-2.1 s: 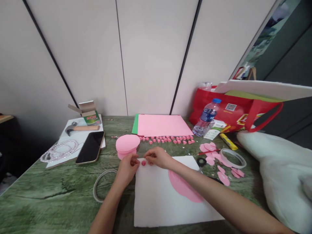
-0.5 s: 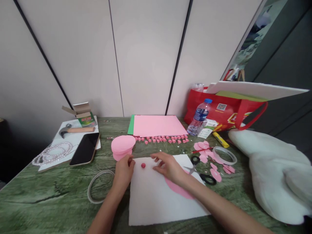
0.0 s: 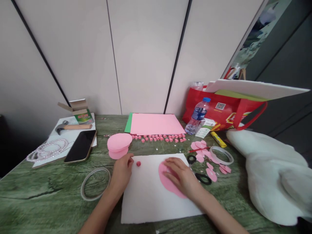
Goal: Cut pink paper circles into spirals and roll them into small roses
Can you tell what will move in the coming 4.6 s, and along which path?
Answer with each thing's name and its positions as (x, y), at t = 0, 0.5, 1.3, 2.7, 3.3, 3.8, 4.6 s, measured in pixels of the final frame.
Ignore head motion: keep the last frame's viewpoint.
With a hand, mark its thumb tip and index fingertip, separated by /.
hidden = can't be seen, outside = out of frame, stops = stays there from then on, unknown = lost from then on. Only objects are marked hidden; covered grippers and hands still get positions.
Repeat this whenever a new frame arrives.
small pink paper rose: hidden hidden hidden hidden hidden (167, 140) (145, 152)
right hand: (165, 174)/(162, 165) (168, 172)/(164, 166) (166, 139)/(164, 138) (144, 167)/(142, 161) (143, 170)/(141, 160) (168, 141)/(168, 139) (144, 152)/(145, 150)

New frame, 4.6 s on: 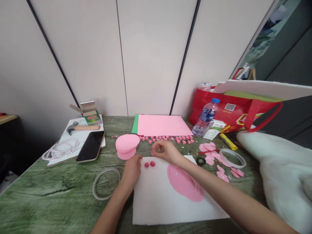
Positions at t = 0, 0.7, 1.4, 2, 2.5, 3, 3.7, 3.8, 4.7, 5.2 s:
small pink paper rose: (154, 152) (148, 160) stops
small pink paper rose: hidden hidden hidden hidden (169, 136) (141, 159) (141, 160) (144, 162) stops
small pink paper rose: hidden hidden hidden hidden hidden hidden hidden hidden (165, 140) (155, 171)
left hand: (138, 160)/(143, 159) (140, 163)/(144, 165) (141, 164)/(146, 167) (139, 164)/(146, 167) (138, 163)/(144, 163) (136, 164)/(141, 163) stops
right hand: (153, 152)/(154, 150) (148, 162)/(148, 161) (171, 139)/(166, 137) (169, 139)/(168, 139) (169, 137)/(168, 136) (141, 162)/(142, 162) (143, 167)/(144, 164) (143, 161)/(145, 158) (166, 141)/(165, 138) (156, 174)/(157, 174)

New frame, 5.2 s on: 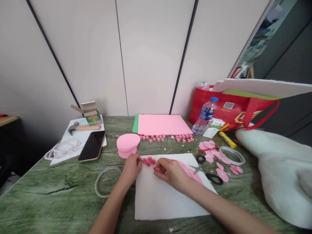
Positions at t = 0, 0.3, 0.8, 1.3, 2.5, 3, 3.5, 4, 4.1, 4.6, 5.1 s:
small pink paper rose: hidden hidden hidden hidden hidden (158, 138) (154, 134) (148, 166) (148, 167) (150, 169) (150, 169)
right hand: (157, 172)/(158, 171) (154, 173)/(156, 170) (156, 171)/(158, 170) (170, 138)/(164, 135) (159, 133)/(157, 132) (160, 136)/(159, 136) (156, 135)/(154, 133) (148, 169)/(148, 167) (147, 170)/(147, 169) (149, 173)/(149, 170) (151, 173)/(150, 170)

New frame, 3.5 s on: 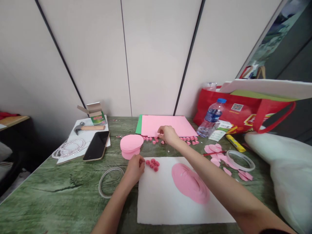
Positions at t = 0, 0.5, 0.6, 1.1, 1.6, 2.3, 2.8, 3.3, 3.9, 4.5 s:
small pink paper rose: (158, 135) (151, 168) (151, 169) (153, 171) stops
small pink paper rose: hidden hidden hidden hidden hidden hidden (144, 137) (148, 134) (148, 168) (148, 169)
right hand: (160, 136)/(158, 134) (151, 171)/(151, 169) (150, 172)/(150, 170) (152, 175)/(152, 172) (154, 176)/(153, 173) (159, 145)/(156, 145) (145, 139)/(142, 138) (148, 134)/(146, 132) (148, 170)/(146, 169) (154, 170)/(151, 159)

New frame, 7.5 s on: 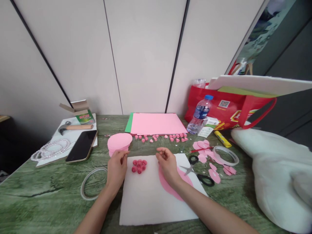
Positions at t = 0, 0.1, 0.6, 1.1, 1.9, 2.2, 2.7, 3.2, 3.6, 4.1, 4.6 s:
small pink paper rose: (139, 170) (139, 170) (139, 170) (139, 170) (139, 170) (139, 170) (139, 170) (139, 170) (133, 170) (137, 158) (139, 148)
right hand: (157, 153)/(158, 150) (155, 155)/(155, 153) (154, 159)/(153, 156) (158, 161)/(154, 156) (158, 160)/(156, 159) (156, 158)/(156, 156) (177, 184)/(168, 165) (141, 183)/(140, 159) (130, 177)/(133, 167) (135, 149)/(136, 145) (139, 145)/(139, 137)

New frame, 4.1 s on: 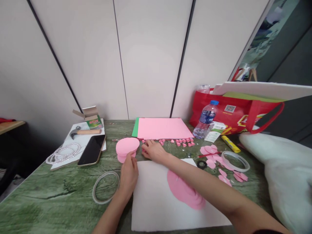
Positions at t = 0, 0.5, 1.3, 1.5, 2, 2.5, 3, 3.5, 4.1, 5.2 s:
small pink paper rose: (145, 162) (147, 152) stops
pink paper spiral: (189, 192) (189, 192) (189, 192) (189, 192) (191, 192) (169, 170) (165, 168) (165, 176) (161, 170) (168, 174)
black-handled scissors: (201, 168) (201, 168) (201, 168) (208, 177) (208, 176) (205, 171) (208, 172) stops
left hand: (134, 159)/(137, 153) (134, 160)/(137, 153) (141, 168)/(146, 168) (148, 173)/(153, 173) (189, 210)/(192, 208) (159, 167)/(160, 161) (163, 171)/(162, 157) (155, 165)/(155, 153) (157, 163)/(159, 157) (162, 169)/(164, 169)
right hand: (143, 152)/(144, 149) (147, 149)/(147, 141) (196, 183)/(185, 172) (214, 177)/(197, 169) (221, 182)/(204, 173) (206, 174)/(197, 168) (174, 174)/(169, 163) (172, 175)/(172, 156) (177, 168)/(171, 160) (178, 166)/(176, 172)

